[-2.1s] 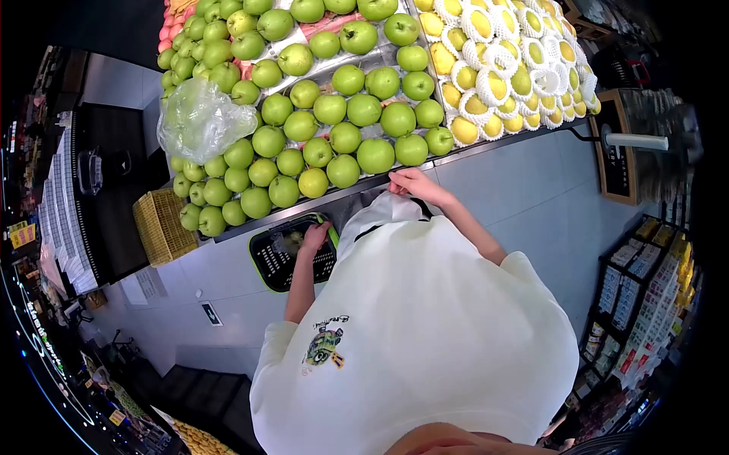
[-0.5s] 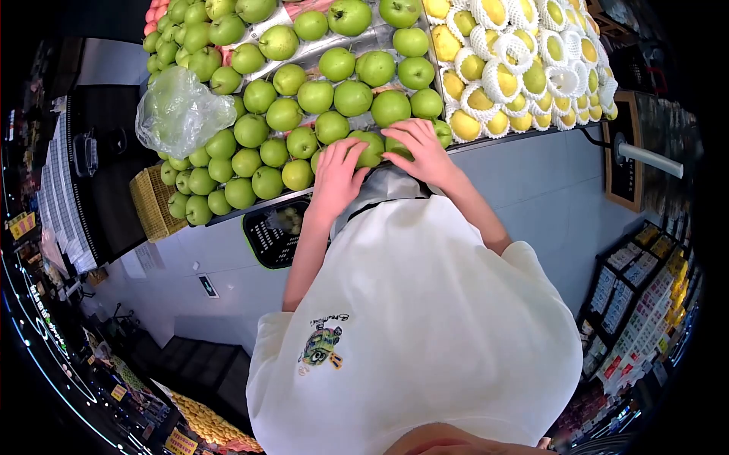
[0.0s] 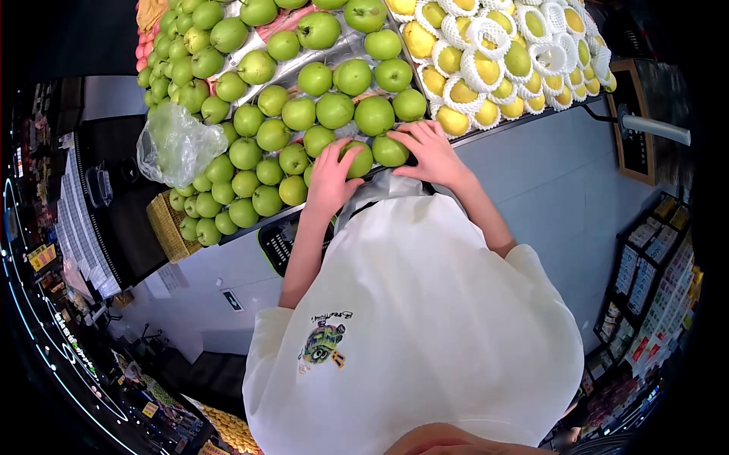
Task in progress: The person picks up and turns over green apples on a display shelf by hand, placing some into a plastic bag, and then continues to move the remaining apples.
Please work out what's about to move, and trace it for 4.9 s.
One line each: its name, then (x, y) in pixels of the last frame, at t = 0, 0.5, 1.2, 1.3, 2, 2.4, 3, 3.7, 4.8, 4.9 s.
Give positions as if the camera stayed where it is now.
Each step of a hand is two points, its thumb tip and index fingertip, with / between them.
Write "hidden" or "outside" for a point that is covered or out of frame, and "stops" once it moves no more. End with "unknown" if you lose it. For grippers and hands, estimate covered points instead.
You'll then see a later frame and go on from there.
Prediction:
left hand: (359, 183)/(361, 148) (354, 181)/(362, 147) (359, 182)/(362, 146) (360, 182)/(363, 147) (366, 178)/(365, 147) (371, 156)/(360, 142) (330, 86)/(300, 69) (328, 89)/(302, 62) (322, 92)/(300, 70) (317, 92)/(296, 70)

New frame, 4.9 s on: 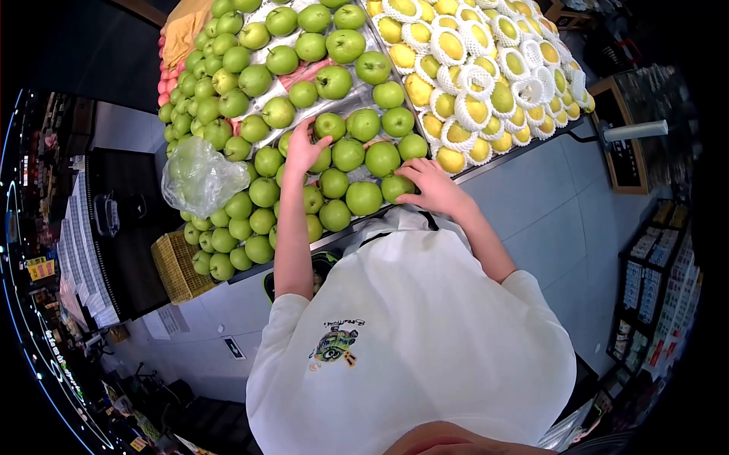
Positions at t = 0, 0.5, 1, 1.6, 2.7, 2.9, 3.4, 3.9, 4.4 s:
green apple: (363, 124) (359, 122) (353, 115) stops
right hand: (403, 201)/(398, 174) (368, 143)/(349, 117) (359, 135)/(345, 104) (350, 130)/(352, 101) (364, 129)/(349, 101) (363, 128)/(349, 97) (363, 131)/(348, 97) stops

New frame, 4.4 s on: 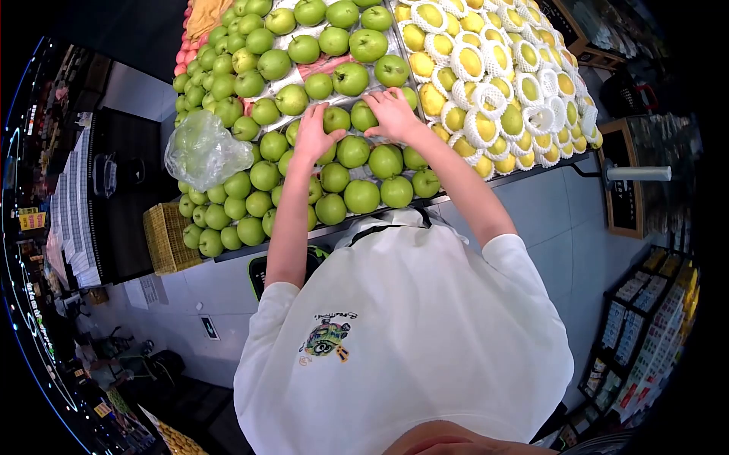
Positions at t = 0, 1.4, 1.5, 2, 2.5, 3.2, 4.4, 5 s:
left hand: (343, 132)/(328, 105) (358, 167)/(346, 134) (361, 163)/(344, 134) (329, 137)/(328, 128) (324, 166)/(320, 158) (358, 170)/(350, 132) (356, 173)/(347, 137) (361, 168)/(345, 133)
right hand: (370, 137)/(365, 100) (379, 179)/(376, 144) (375, 181)/(372, 141) (353, 172)/(354, 133) (371, 162)/(379, 128) (381, 179)/(381, 142) (372, 147)/(380, 140) (377, 160)/(393, 144)

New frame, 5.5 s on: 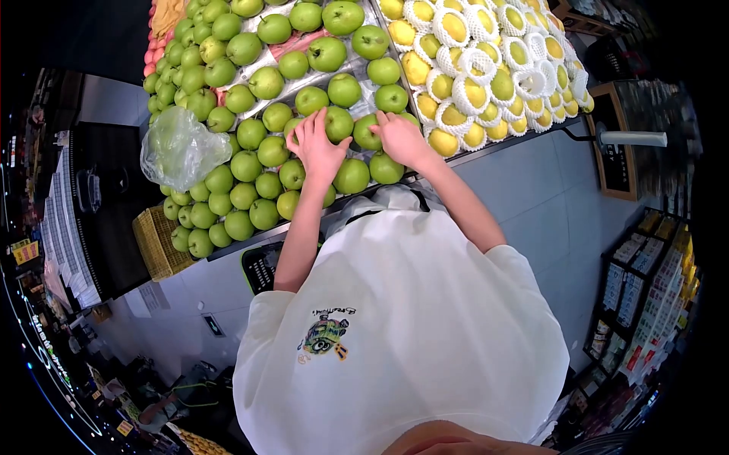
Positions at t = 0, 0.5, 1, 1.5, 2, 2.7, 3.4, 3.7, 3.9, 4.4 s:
small green apple: (416, 155) (416, 155) (416, 155) (416, 155) (417, 154) (423, 162) (431, 160) (421, 160) (418, 158) (416, 155)
left hand: (349, 142)/(326, 110) (349, 140)/(325, 116) (378, 113)/(365, 90) (382, 122)/(378, 110) (397, 174)/(391, 158) (406, 138)/(405, 119) stops
right hand: (372, 129)/(381, 120) (393, 98)/(408, 87) (381, 104)/(403, 92) (422, 145)/(422, 127) (422, 174)/(420, 140) (427, 179)/(429, 146) (433, 177)/(429, 142) (421, 175)/(419, 147) stops

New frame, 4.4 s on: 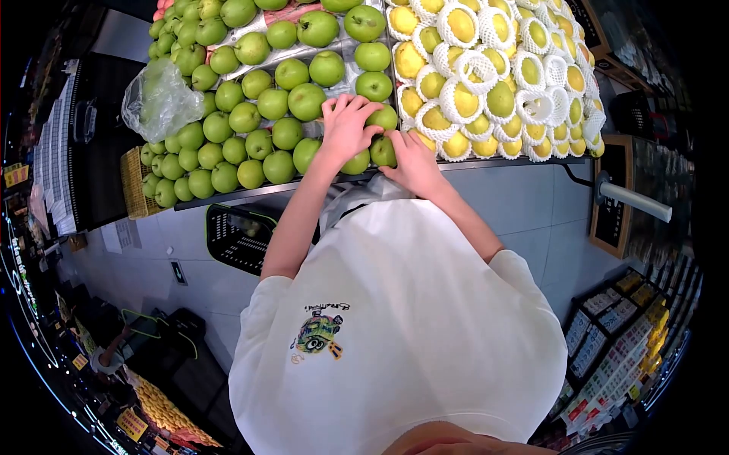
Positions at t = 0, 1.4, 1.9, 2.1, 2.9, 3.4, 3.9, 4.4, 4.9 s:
left hand: (379, 129)/(381, 108) (354, 163)/(339, 145) (363, 178)/(340, 142) (355, 177)/(343, 140) (352, 173)/(347, 138) (353, 170)/(344, 136) (355, 156)/(336, 148) (312, 130)/(302, 91) (311, 128)/(309, 81)
right hand: (384, 168)/(389, 141) (394, 158)/(401, 139) (368, 143)/(361, 124) (360, 123)/(331, 110) (360, 132)/(332, 107) (355, 131)/(336, 101) (362, 128)/(334, 98) (364, 130)/(333, 99) (358, 127)/(333, 104)

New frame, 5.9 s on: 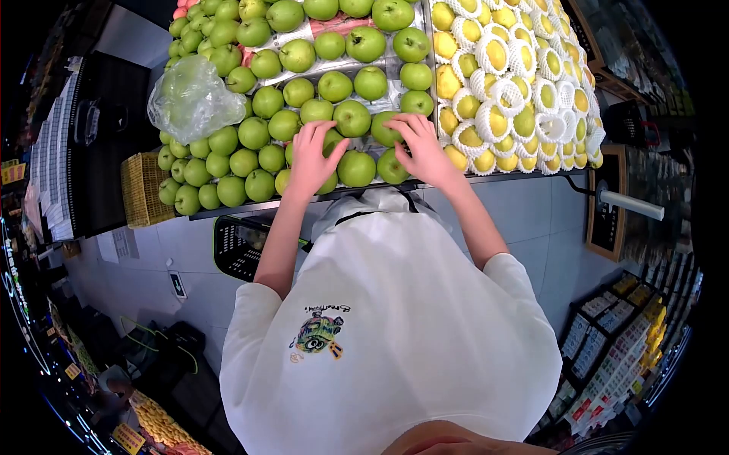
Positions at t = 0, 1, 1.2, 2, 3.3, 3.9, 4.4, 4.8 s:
large green apple: (357, 168) (353, 169) (354, 171) (356, 170) (345, 178) hidden hidden hidden
left hand: (348, 150)/(334, 118) (335, 192)/(332, 157) (334, 192)/(331, 158) (321, 195)/(310, 165) (322, 195)/(306, 165) (319, 185)/(306, 163) (315, 182)/(309, 169) (305, 135)/(317, 101)
right hand: (400, 149)/(385, 124) (356, 190)/(356, 153) (355, 186)/(360, 153) (360, 172)/(356, 151) (332, 205)/(319, 166) (319, 203)/(316, 164) stops

